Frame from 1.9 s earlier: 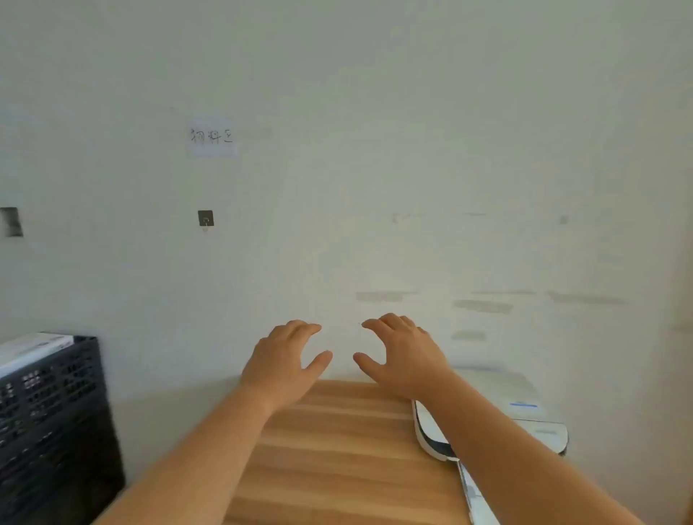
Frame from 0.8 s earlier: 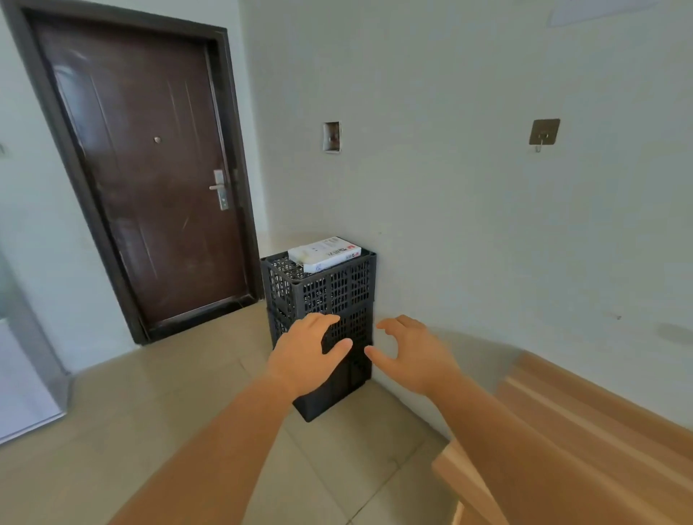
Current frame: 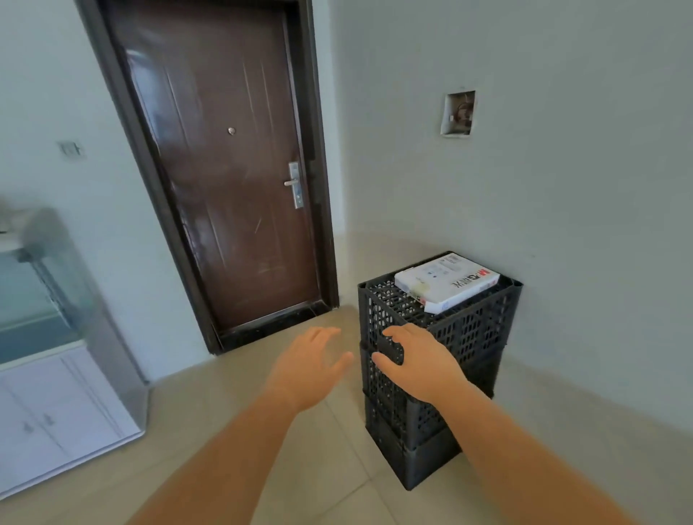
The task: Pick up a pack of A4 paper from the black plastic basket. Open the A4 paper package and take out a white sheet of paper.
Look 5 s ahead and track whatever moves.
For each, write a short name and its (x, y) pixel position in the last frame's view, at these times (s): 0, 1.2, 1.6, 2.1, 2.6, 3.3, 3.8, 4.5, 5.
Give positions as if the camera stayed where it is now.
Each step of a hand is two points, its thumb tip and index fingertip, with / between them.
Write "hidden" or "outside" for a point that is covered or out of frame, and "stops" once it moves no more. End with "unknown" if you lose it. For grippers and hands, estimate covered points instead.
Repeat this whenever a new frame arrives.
white M&G A4 paper pack: (446, 280) (446, 280) (446, 280) (441, 282) (440, 278) (437, 279) (439, 282) (434, 273) (434, 267)
left hand: (350, 350)/(339, 326) (394, 254)/(401, 247) (405, 260)/(413, 256) (407, 267)/(416, 264) (409, 268)/(417, 264) (409, 288)/(422, 275) (407, 292)/(423, 276) (410, 274)/(417, 280) (410, 270)/(417, 266)
right hand: (375, 351)/(383, 327) (403, 260)/(419, 257) (412, 270)/(426, 271) (429, 290)/(431, 293) (411, 294)/(411, 297) (418, 287)/(430, 283) (423, 307)/(443, 299) (421, 297)/(439, 291) (425, 274)/(439, 271)

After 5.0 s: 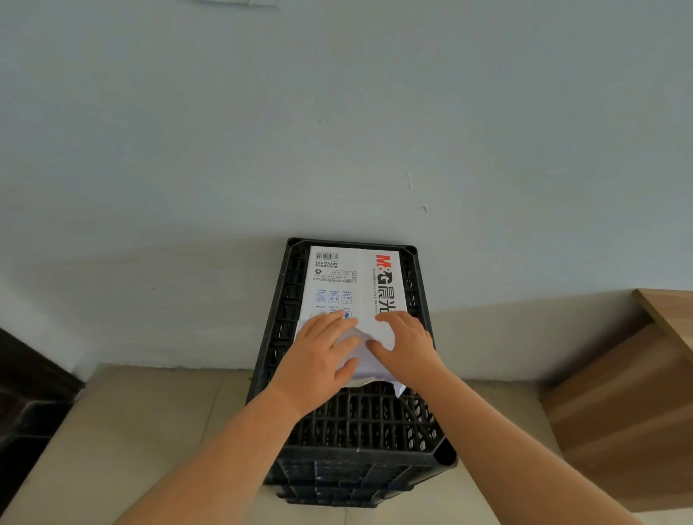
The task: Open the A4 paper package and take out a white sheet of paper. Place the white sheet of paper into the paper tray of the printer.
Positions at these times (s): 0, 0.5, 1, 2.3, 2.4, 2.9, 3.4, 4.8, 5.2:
white M&G A4 paper pack: (354, 307) (352, 311) (352, 310) (357, 323) (350, 326) stops
white sheet of paper: hidden hidden hidden (370, 396) (368, 398) (352, 423) (353, 437) outside outside
left hand: (355, 359)/(355, 340) (338, 359)/(337, 342) (334, 356)/(336, 355) (320, 405)/(328, 401) (320, 412)/(326, 412) (285, 411)/(280, 393) (287, 454)/(296, 424) outside outside
right hand: (369, 338)/(376, 314) (369, 337)/(379, 313) (370, 337)/(380, 312) (405, 366)/(421, 361) (407, 379)/(420, 376) (411, 435)/(410, 420) (423, 466)/(413, 437) outside outside

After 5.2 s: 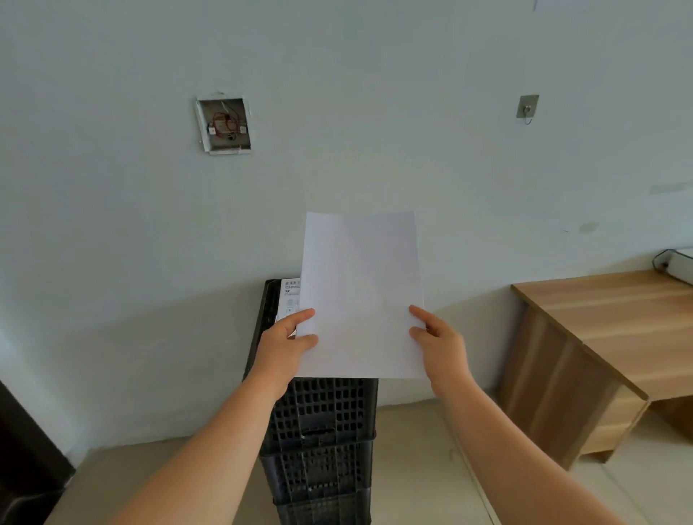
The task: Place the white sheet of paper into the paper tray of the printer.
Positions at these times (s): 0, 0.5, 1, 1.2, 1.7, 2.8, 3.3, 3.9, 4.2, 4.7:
white sheet of paper: (361, 297) (526, 278) outside outside outside outside outside outside outside outside
left hand: (316, 338)/(315, 308) (480, 308)/(482, 280) (675, 305)/(681, 282) outside outside outside outside outside outside outside
right hand: (414, 331)/(410, 309) (581, 319)/(578, 298) outside outside outside outside outside outside outside outside

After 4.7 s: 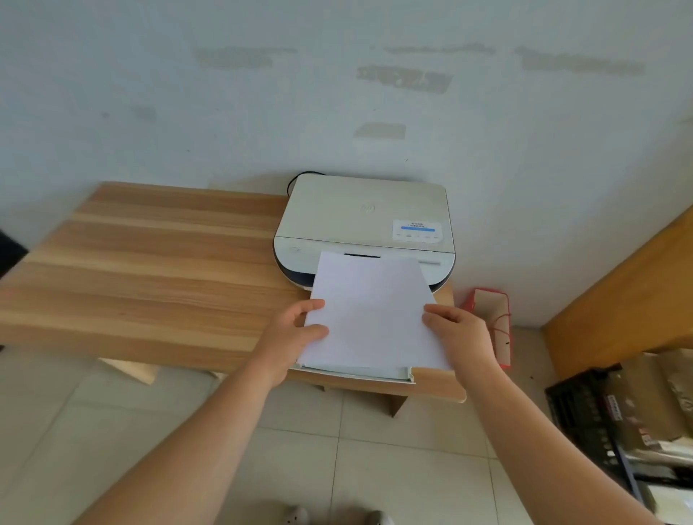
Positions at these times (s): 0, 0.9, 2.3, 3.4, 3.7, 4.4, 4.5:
white sheet of paper: (371, 312) (357, 364) (357, 335) stops
left hand: (326, 330)/(326, 304) (315, 390)/(316, 368) (307, 342)/(316, 330) (329, 365)/(346, 335) stops
right hand: (425, 315)/(423, 308) (399, 385)/(398, 375) (399, 343)/(396, 331) (375, 374)/(370, 333) stops

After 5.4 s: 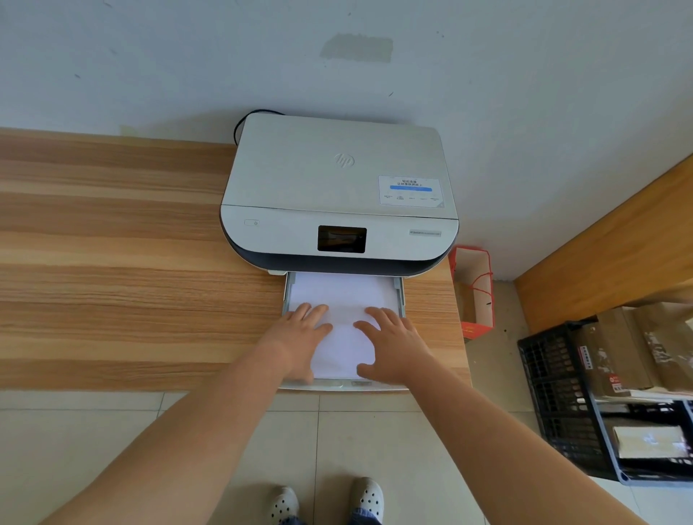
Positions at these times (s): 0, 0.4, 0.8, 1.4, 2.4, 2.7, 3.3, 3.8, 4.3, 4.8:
left hand: (312, 369)/(333, 318) (319, 358)/(335, 311) (285, 293)/(278, 295) (287, 301)/(282, 314) (289, 301)/(287, 312) (289, 304)/(288, 313) (295, 302)/(286, 308) (328, 373)/(319, 339) (318, 385)/(311, 342) (316, 375)/(304, 334)
right hand: (357, 363)/(355, 318) (353, 354)/(353, 309) (409, 303)/(411, 316) (408, 315)/(405, 321) (406, 313)/(402, 317) (406, 314)/(402, 318) (401, 311)/(404, 314) (359, 375)/(371, 345) (368, 385)/(370, 337) (368, 371)/(373, 324)

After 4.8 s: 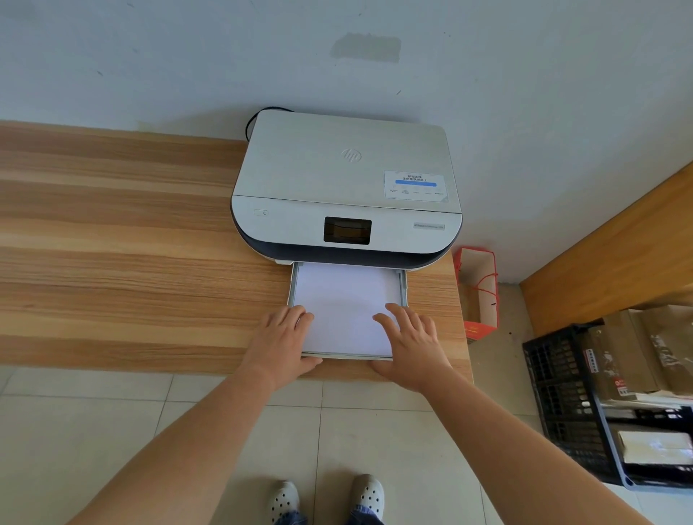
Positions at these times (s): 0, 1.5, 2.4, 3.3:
printer paper tray: (346, 312) (347, 279) (348, 274) (349, 271)
left hand: (320, 361)/(308, 321) (320, 286)/(317, 234) (313, 282)/(315, 239) (308, 278)/(314, 238)
right hand: (370, 358)/(376, 314) (372, 288)/(378, 234) (375, 282)/(378, 238) (375, 278)/(378, 237)

